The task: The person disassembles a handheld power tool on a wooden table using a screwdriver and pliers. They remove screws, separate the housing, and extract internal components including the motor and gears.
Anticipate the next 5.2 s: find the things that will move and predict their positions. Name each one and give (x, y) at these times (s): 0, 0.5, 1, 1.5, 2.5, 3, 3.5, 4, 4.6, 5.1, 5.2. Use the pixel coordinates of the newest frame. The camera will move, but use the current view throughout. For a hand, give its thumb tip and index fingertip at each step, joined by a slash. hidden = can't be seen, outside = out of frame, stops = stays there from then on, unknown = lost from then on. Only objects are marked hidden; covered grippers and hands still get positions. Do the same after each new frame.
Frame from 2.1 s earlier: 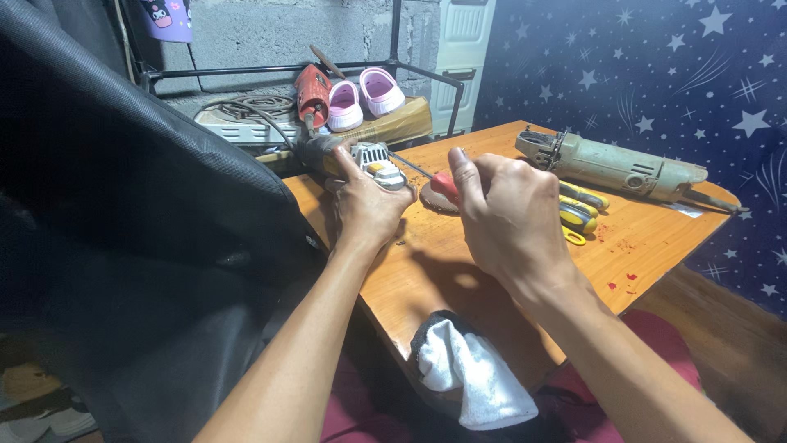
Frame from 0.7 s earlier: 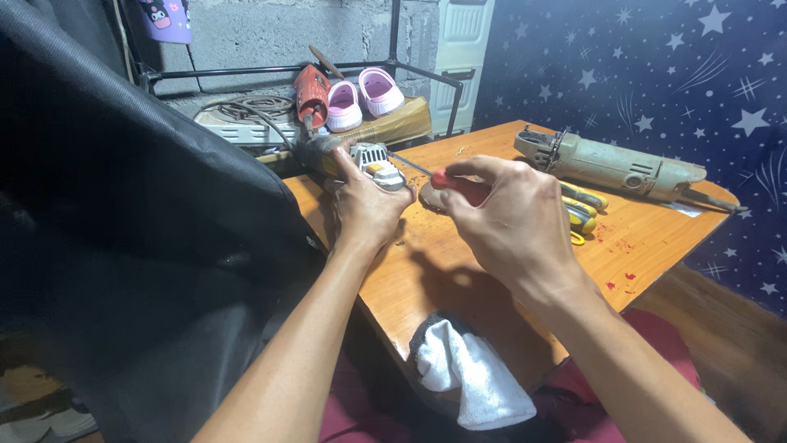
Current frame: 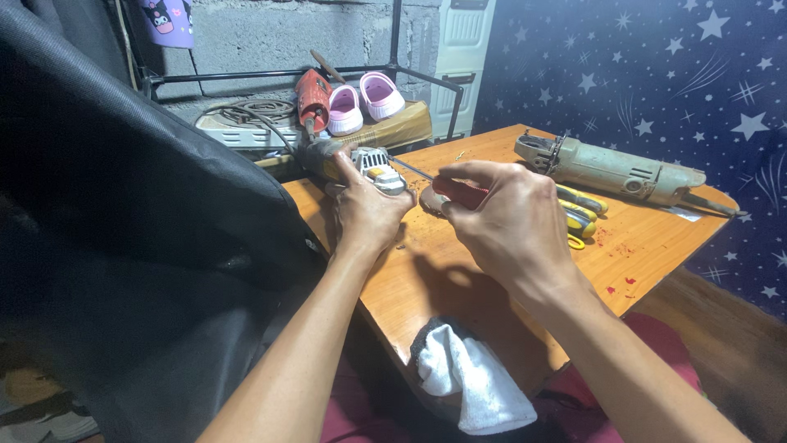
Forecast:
right hand: (433, 190)/(438, 164) (431, 189)/(438, 171) (446, 190)/(455, 185) (442, 192)/(450, 180) (443, 186)/(454, 177) (437, 186)/(452, 198) (437, 186)/(444, 182) (436, 193)/(447, 194) (439, 196)/(452, 187) (438, 188)/(452, 193) (432, 200)/(447, 191)

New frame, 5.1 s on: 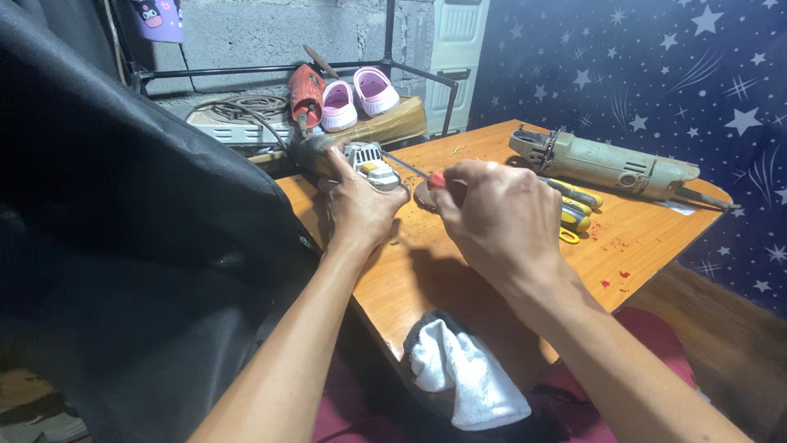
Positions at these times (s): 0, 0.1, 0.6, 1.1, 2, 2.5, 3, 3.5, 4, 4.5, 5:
angle grinder with silver head and dark body: (350, 161) (351, 162) (350, 163) (349, 163) (347, 160) (349, 161) (350, 161) (352, 162) (353, 162) (352, 164) (377, 176)
red-handled screwdriver: (438, 181) (439, 187) (446, 194) (445, 190) (442, 186) (445, 196) (450, 192) (448, 184) (457, 175) (461, 165) (472, 196)
left hand: (403, 192)/(343, 141) (406, 191)/(342, 140) (405, 193)/(345, 142) (403, 194)/(342, 144) (404, 189)/(342, 139) (403, 193)/(338, 141) (405, 192)/(343, 142) (405, 193)/(343, 141) (407, 191)/(346, 138) (406, 193)/(346, 140) (381, 163)/(359, 155)
right hand: (431, 182)/(446, 187) (425, 193)/(441, 185) (458, 184)/(442, 185) (487, 155)/(433, 188) (470, 161)/(436, 181) (482, 195)/(443, 196) (454, 202)/(457, 190) (457, 183)/(471, 182) (479, 174)/(511, 160) (506, 164)/(520, 135) (521, 192)/(506, 183)

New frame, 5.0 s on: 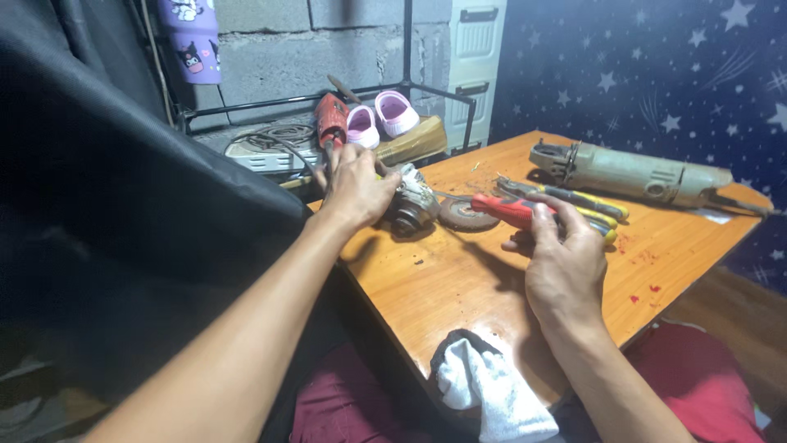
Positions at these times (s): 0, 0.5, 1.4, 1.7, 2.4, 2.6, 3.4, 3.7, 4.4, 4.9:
angle grinder with silver head and dark body: (396, 191) (400, 201) (379, 201) (388, 195) (411, 181) (413, 183) (406, 184) (401, 189) (398, 191) (402, 180)
red-handled screwdriver: (489, 206) (487, 200) (468, 203) (476, 194) (513, 180) (516, 186) (512, 188) (465, 221) hidden hidden
left hand: (399, 178)/(377, 171) (416, 177)/(423, 170) (365, 234)/(397, 177) (377, 231)/(405, 170) (422, 209)/(425, 152) (425, 213)/(425, 141) (409, 216)/(421, 161) (397, 216)/(413, 168) (399, 226)/(408, 170) (405, 202)/(412, 160)
right hand: (539, 199)/(524, 190) (543, 199)/(521, 193) (535, 200)/(508, 194) (542, 189)/(519, 181) (571, 189)/(582, 160) (572, 192)/(587, 172) (544, 199)/(562, 193) (488, 235)/(515, 226) (432, 202)/(455, 168) (416, 203)/(446, 201)

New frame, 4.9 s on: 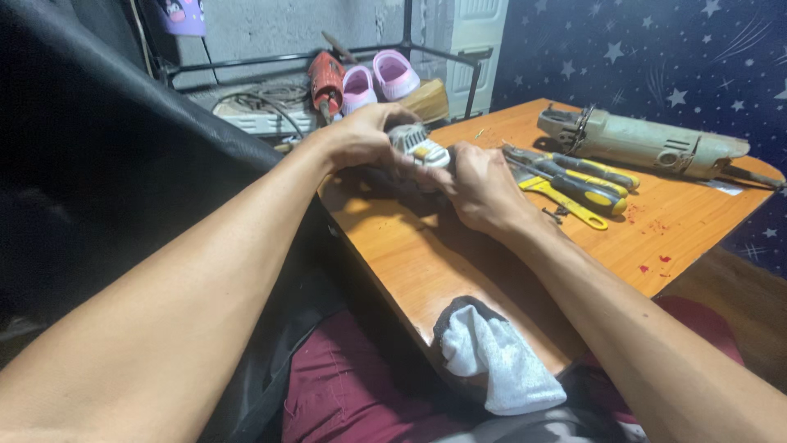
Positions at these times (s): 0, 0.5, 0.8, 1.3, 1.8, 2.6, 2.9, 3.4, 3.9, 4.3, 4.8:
left hand: (409, 168)/(418, 125) (406, 122)/(404, 130) stops
right hand: (421, 168)/(451, 168) (441, 128)/(444, 145) (428, 130)/(441, 138) (432, 138)/(438, 147) (429, 131)/(437, 143) (423, 132)/(435, 142) (424, 136)/(432, 137) (423, 133)/(435, 146) (424, 130)/(432, 141) (430, 128)/(434, 138) (422, 132)/(427, 132)

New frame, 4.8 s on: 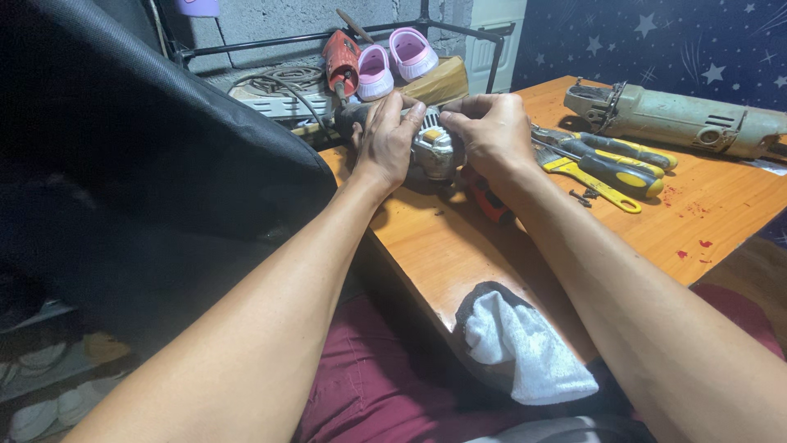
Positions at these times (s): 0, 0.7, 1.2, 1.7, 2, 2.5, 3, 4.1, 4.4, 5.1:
angle grinder with silver head and dark body: (418, 134) (417, 137) (416, 137) (414, 135) (413, 136) (415, 134) (413, 138) (410, 138) (401, 147) (402, 144)
red-handled screwdriver: (473, 183) (473, 183) (473, 183) (473, 183) (473, 183) (473, 183) (473, 183) (473, 183) (473, 176) (489, 173)
long thin screw: hidden hidden hidden (461, 91) (459, 93) (474, 108) (580, 170) hidden hidden hidden
left hand: (419, 104)/(416, 111) (419, 107)/(416, 114) (418, 106)/(415, 113) (412, 107)/(411, 109) (412, 107)/(409, 108) (409, 108)/(408, 109) (407, 110)/(409, 110) (403, 110)/(400, 111) (391, 114)/(395, 123) (392, 108)/(413, 113)
right hand: (441, 113)/(447, 113) (441, 112)/(449, 119) (441, 116)/(448, 129) (471, 90)/(476, 98) (467, 91)/(472, 99) (485, 106)/(489, 108) (584, 169)/(597, 157) (609, 150)/(614, 146) (493, 172)/(500, 163) (521, 175)/(513, 175)

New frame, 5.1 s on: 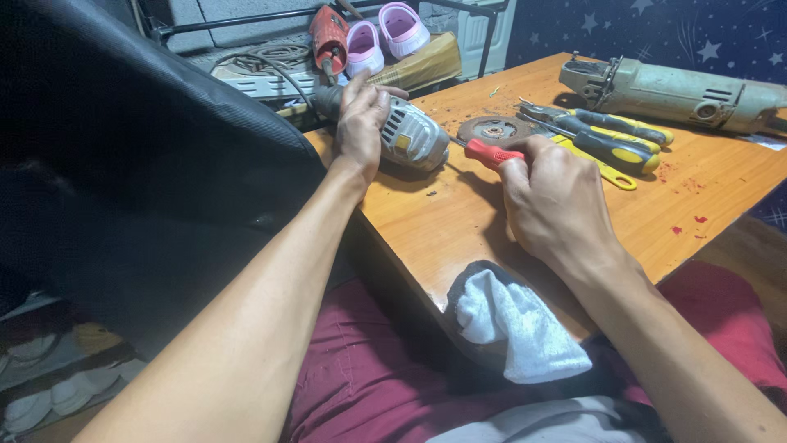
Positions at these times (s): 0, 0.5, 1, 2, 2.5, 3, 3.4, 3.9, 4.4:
angle grinder with silver head and dark body: (393, 126) (392, 127) (412, 124) (418, 120) (417, 113) (417, 112) (419, 112) (422, 112) (415, 110)
red-handled screwdriver: (481, 151) (486, 156) (496, 141) (491, 142) (484, 154) (487, 149) (483, 141) (481, 137) (474, 131)
left hand: (382, 87)/(404, 92) (401, 87)/(333, 113) (414, 100)/(368, 109) (417, 89)/(413, 83) (393, 86)/(388, 92) (395, 87)/(388, 94) (397, 90)/(403, 91) (407, 83)/(416, 84) (441, 104)/(416, 89)
right hand: (515, 154)/(507, 155) (531, 154)/(518, 159) (547, 142)/(528, 148) (496, 145)/(510, 158) (510, 157)/(495, 156) (524, 153)/(488, 131) (511, 148)/(495, 152) (494, 146)/(509, 142) (487, 114)/(477, 118)

